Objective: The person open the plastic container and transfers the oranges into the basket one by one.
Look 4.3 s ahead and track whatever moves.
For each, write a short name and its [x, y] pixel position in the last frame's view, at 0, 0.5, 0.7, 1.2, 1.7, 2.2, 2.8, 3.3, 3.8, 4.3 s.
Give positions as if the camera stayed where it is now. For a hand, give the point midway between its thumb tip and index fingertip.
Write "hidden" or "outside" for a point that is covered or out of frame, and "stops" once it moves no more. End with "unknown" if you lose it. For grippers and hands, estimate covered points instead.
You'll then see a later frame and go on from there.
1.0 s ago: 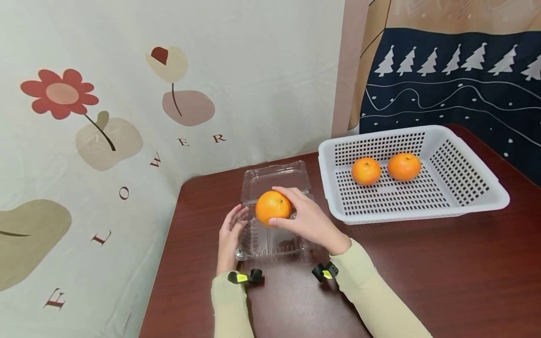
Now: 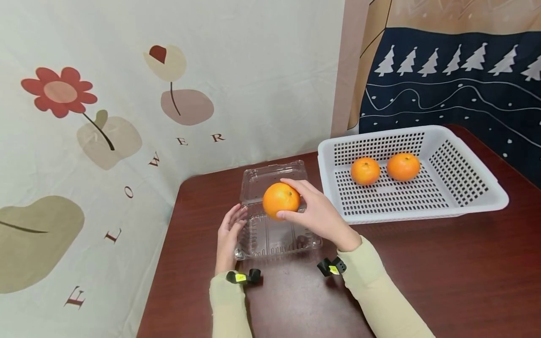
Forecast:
orange: [281, 201] [288, 196] [290, 194] [298, 191] [306, 187] [313, 185] [315, 183] [316, 183] [323, 184] [337, 184]
right hand: [272, 198] [279, 192] [281, 190] [289, 188] [297, 182] [305, 180] [308, 178] [309, 178] [316, 179] [328, 182]

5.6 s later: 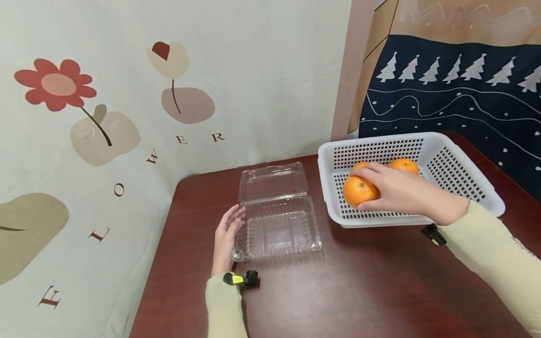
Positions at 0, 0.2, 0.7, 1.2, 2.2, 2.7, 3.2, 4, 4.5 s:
orange: [361, 191] [364, 191] [370, 188] [376, 187] [388, 188] [390, 189] [387, 192] stops
right hand: [348, 192] [352, 194] [357, 191] [364, 188] [375, 185] [377, 188] [373, 192] stops

